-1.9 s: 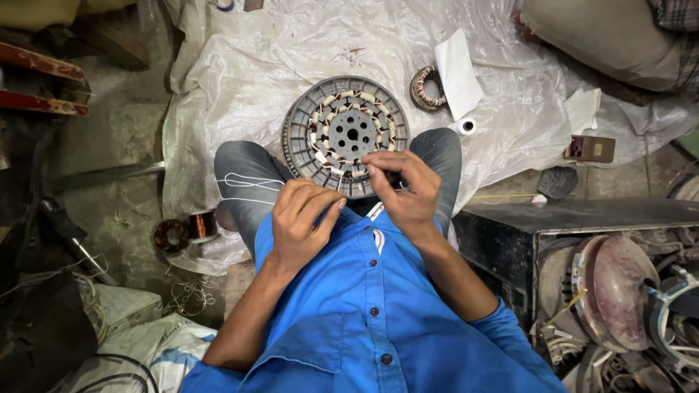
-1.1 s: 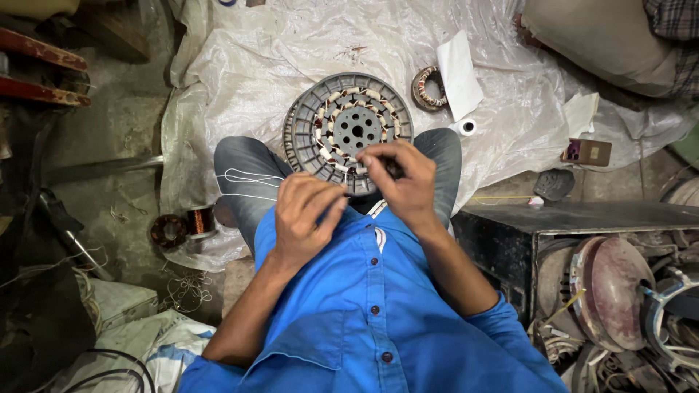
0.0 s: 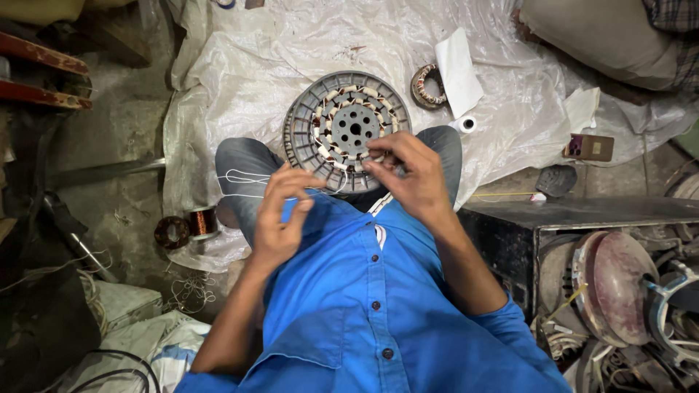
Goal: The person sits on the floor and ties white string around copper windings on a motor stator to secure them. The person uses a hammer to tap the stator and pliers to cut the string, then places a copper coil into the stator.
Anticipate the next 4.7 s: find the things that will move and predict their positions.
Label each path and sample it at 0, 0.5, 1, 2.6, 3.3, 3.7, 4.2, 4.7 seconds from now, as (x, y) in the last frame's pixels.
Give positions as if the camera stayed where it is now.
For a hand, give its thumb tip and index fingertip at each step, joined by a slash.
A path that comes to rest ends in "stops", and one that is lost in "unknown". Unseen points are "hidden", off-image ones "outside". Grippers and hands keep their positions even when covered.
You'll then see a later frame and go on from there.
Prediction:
white string: (249, 180) (266, 180) (295, 192) (329, 207) (379, 268) (395, 239) (369, 227) (388, 272)
left hand: (311, 201)/(306, 198) (293, 240)/(291, 240) (373, 260)/(368, 234) (346, 272)/(342, 259) (327, 340)/(326, 328) (343, 282)/(337, 270) (403, 301)/(415, 291) (338, 180)/(339, 164)
right hand: (369, 168)/(372, 149) (360, 201)/(361, 181) (474, 214)/(454, 228) (393, 276)/(390, 232) (492, 200)/(500, 163) (555, 165)/(525, 182) (371, 200)/(361, 194) (363, 213)/(352, 210)

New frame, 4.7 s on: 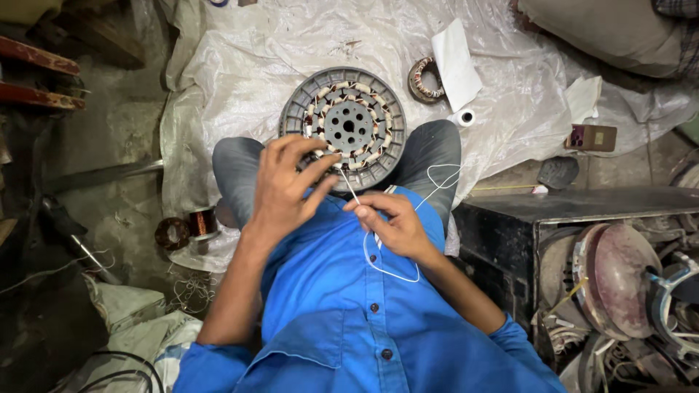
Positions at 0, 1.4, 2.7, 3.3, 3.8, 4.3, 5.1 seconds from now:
white string: (384, 267) (426, 205) (428, 194) (433, 190) (434, 185) (437, 187) (440, 191)
left hand: (330, 177)/(331, 161) (341, 175)/(337, 161) (323, 162)/(317, 156) outside outside unknown
right hand: (358, 210)/(347, 207) (364, 212)/(356, 223) (346, 217)/(346, 219) (343, 212)/(344, 213) (345, 212)/(349, 214) (352, 212)/(353, 217) (356, 212)/(354, 218)

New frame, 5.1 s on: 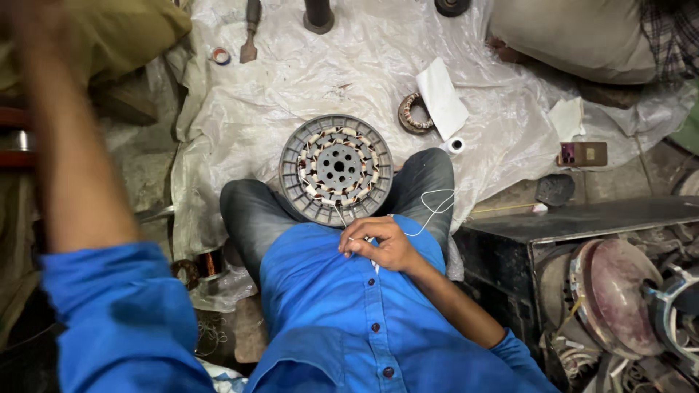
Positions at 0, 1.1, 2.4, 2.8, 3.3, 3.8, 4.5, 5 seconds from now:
white string: (428, 216) (428, 208) (430, 198) (417, 217) (428, 194) (430, 196) (430, 197) (398, 221)
large metal scissors: hidden (371, 254) (390, 194) (413, 200) (389, 212) (375, 211) (375, 212) (427, 189)
left hand: outside/(78, 9) (360, 190)/(370, 182) (348, 212)/(333, 202) (333, 203)/(326, 205) (318, 203)/(315, 200) (326, 211)/(323, 206) (326, 212)/(321, 210) (350, 240)/(345, 236)
right hand: (349, 243)/(349, 249) (383, 265)/(364, 251) (387, 222)/(408, 191) (429, 221)/(445, 192) (416, 228)/(422, 201) (393, 233)/(402, 201) (385, 237)/(398, 200) (403, 205)/(427, 170)

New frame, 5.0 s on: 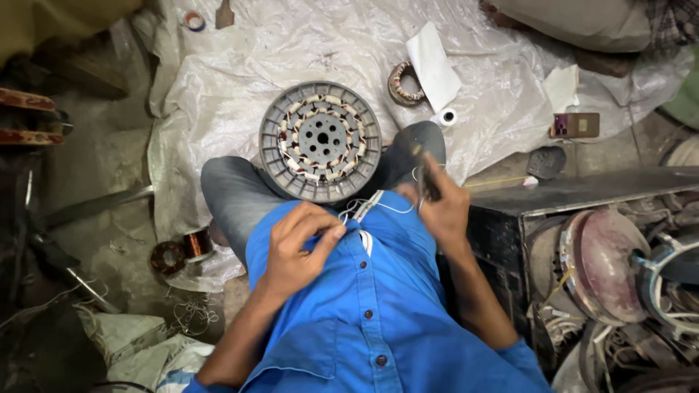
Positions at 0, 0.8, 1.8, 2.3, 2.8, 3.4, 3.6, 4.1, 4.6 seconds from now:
round motor stator with white-wrapped windings: (322, 139) (322, 139) (322, 139) (324, 139) (154, 118) (178, 190) (186, 196) (185, 195) (187, 189)
white string: (393, 209) (396, 209) (412, 187) (418, 193) (420, 195) (414, 189) (416, 187) (421, 184) (421, 177)
large metal scissors: (424, 175) (375, 98) (356, 91) stops
left hand: (343, 228)/(338, 225) (357, 254)/(353, 246) (338, 207)/(332, 199) (347, 190)/(335, 112) (201, 139)/(140, 106) (201, 183)/(161, 178) (213, 192)/(175, 181) (212, 206)/(202, 198) (202, 186)/(183, 183)
right hand: (398, 192)/(423, 155) (374, 120)/(373, 106) (392, 200)/(382, 193) (352, 232)/(349, 225) (352, 232)/(351, 224) (352, 230)/(351, 221) (352, 231)/(352, 223) (350, 229)/(349, 220) (352, 224)/(352, 217)

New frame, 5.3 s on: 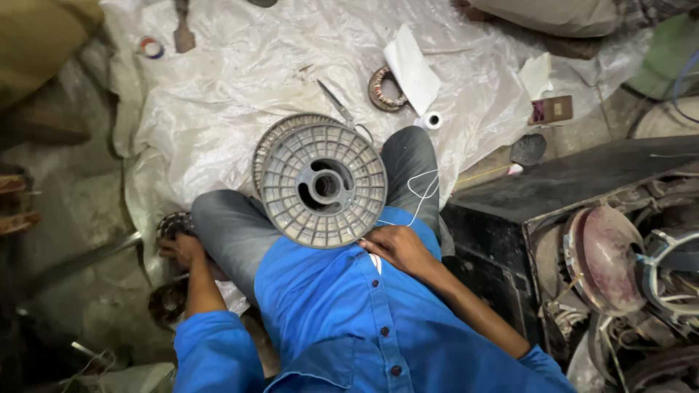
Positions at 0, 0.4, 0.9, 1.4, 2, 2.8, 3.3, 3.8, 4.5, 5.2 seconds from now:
round motor stator with white-wrapped windings: (176, 230) (171, 229) (287, 59) hidden hidden hidden hidden hidden hidden hidden
white string: (421, 196) (431, 193) (431, 193) (430, 192) (432, 195) (259, 246) (336, 242) (235, 254) (229, 255) (347, 289)
left hand: (198, 226)/(179, 226) (170, 206)/(158, 217) (303, 52)/(278, 56) (373, 1)/outside (319, 181)/(321, 166) (42, 287)/(67, 290) (372, 333)/(366, 286) unknown
right hand: (364, 249)/(369, 246) (383, 224)/(385, 223) (382, 216)/(380, 218) (384, 215)/(380, 216) (381, 218)/(381, 219) (424, 229)/(421, 221) (371, 304)/(369, 295) (413, 245)/(412, 237) (416, 245)/(414, 237) (391, 279)/(389, 270)

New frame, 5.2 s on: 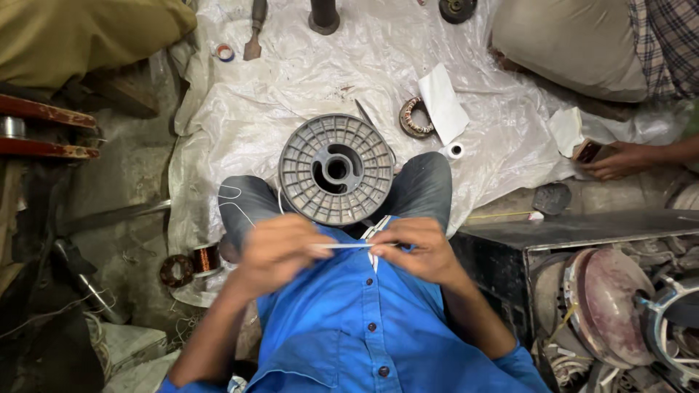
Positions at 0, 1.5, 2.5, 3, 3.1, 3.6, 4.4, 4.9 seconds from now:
white string: (333, 246) (272, 233) (425, 248) (304, 219) (290, 215) (258, 207) (274, 206) (276, 204)
left hand: (316, 252)/(319, 242) (365, 254)/(376, 249) (377, 268)/(379, 262) (366, 256)/(366, 238) (360, 257)/(363, 246) (339, 262)/(345, 258) (159, 216)/(154, 214) (198, 262)/(161, 243)
right hand: (377, 251)/(377, 242) (451, 231)/(443, 219) (613, 179)/(599, 184) (402, 236)/(397, 232) (384, 247)/(371, 239) (374, 257)/(375, 248) (431, 194)/(436, 192) (445, 197)/(447, 192)

